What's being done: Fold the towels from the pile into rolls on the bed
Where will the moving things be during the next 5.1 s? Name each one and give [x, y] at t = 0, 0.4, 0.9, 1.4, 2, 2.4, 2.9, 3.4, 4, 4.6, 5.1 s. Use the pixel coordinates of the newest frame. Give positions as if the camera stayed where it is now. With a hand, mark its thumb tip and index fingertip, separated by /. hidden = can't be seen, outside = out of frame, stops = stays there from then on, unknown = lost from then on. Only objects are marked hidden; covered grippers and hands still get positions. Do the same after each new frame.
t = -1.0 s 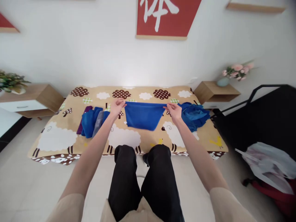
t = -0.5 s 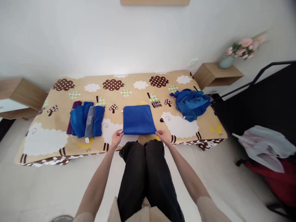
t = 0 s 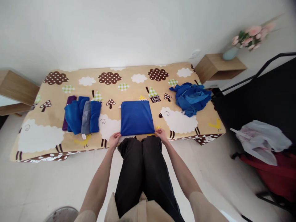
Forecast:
left hand: [121, 135]/[120, 133] [122, 139]/[120, 138] [123, 118]/[122, 116] [124, 108]/[124, 106] [129, 117]/[129, 112] [120, 147]/[123, 139] [119, 142]/[121, 140] [108, 145]/[107, 147] [116, 141]/[117, 139] [120, 141]/[125, 136] [121, 137]/[125, 135]
right hand: [154, 132]/[157, 132] [155, 136]/[158, 135] [151, 116]/[150, 115] [149, 107]/[148, 104] [148, 111]/[147, 105] [160, 137]/[157, 131] [160, 140]/[158, 136] [165, 137]/[164, 135] [159, 136]/[158, 133] [158, 137]/[153, 132] [155, 135]/[152, 130]

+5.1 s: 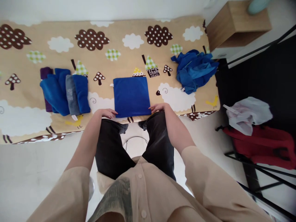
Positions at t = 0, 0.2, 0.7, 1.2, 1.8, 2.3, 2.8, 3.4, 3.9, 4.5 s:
left hand: [114, 118]/[118, 115] [114, 117]/[119, 113] [115, 116]/[118, 112] [117, 108]/[115, 107] [118, 107]/[117, 105] [118, 109]/[116, 107] [118, 108]/[117, 107] [117, 111]/[118, 110] [116, 111]/[116, 111] [117, 113]/[120, 110]
right hand: [151, 114]/[148, 109] [151, 113]/[147, 108] [150, 114]/[148, 110] [147, 107]/[151, 106] [147, 106]/[147, 103] [147, 106]/[147, 105] [149, 107]/[148, 105] [149, 109]/[149, 106] [151, 108]/[150, 106] [149, 110]/[145, 107]

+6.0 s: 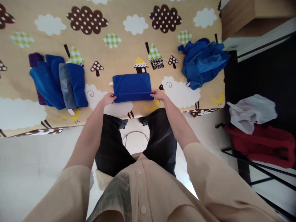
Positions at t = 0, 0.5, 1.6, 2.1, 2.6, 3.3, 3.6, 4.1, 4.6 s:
left hand: [117, 97]/[117, 97] [116, 102]/[117, 101] [120, 100]/[120, 98] [123, 105]/[125, 97] [122, 101]/[124, 96] [117, 91]/[116, 89] [115, 91]/[115, 90] [116, 95]/[115, 94] [119, 95]/[121, 93]
right hand: [151, 95]/[150, 95] [151, 96]/[151, 94] [149, 95]/[148, 95] [147, 105]/[143, 96] [148, 98]/[145, 93] [148, 88]/[150, 86] [149, 88]/[151, 86] [149, 92]/[150, 90] [149, 92]/[147, 92]

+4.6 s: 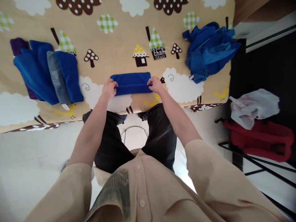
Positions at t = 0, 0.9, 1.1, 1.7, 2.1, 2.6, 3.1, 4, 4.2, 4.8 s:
dark blue towel: [132, 83] [132, 81] [132, 80] [132, 87] [131, 88] [131, 88] [129, 77] [104, 73] [84, 80] [55, 91]
left hand: [116, 89]/[119, 87] [115, 91]/[118, 84] [115, 86]/[114, 79] [112, 87]/[110, 85] [115, 87]/[111, 87] [117, 87]/[114, 87] [119, 68]/[115, 66] [86, 72]/[78, 63] [57, 80]/[49, 75] [39, 93]/[31, 88]
right hand: [149, 86]/[147, 85] [147, 87]/[146, 79] [147, 81]/[149, 76] [150, 84]/[150, 82] [148, 85]/[149, 82] [147, 89]/[145, 81] [142, 91]/[143, 84] [96, 99]/[101, 94] [84, 104]/[89, 99] unknown

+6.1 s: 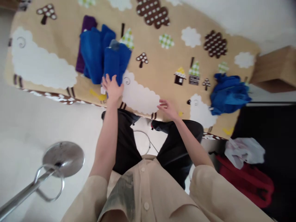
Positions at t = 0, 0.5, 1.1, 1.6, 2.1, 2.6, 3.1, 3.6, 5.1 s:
lighter blue towel: [232, 100] [232, 100] [232, 100] [233, 97] [234, 98] [241, 108] [204, 127] [199, 125] [190, 124]
left hand: [121, 83]/[115, 74] [141, 112]/[137, 103] [147, 106]/[146, 94] [146, 106]/[138, 101] [146, 106]/[146, 96] [147, 110]/[141, 106] [161, 141]/[164, 135] [160, 140]/[164, 132] [159, 128]/[154, 129]
right hand: [157, 106]/[158, 101] [200, 101]/[204, 98] [210, 107]/[215, 108] [214, 103]/[214, 102] [218, 100]/[213, 100] [201, 114]/[199, 113] [172, 152]/[168, 142] [169, 146]/[167, 136] [159, 132]/[158, 132]

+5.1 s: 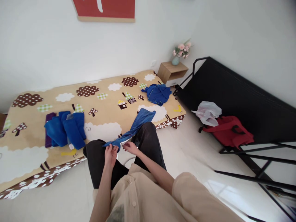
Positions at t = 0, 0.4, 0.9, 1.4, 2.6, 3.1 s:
left hand: [112, 142]/[111, 145] [110, 142]/[109, 145] [111, 142]/[110, 145] [117, 142]/[118, 143] [120, 145]/[115, 142] [119, 144]/[118, 145]
right hand: [122, 146]/[123, 146] [126, 140]/[123, 143] [122, 142]/[122, 144] [124, 143]/[124, 140] stops

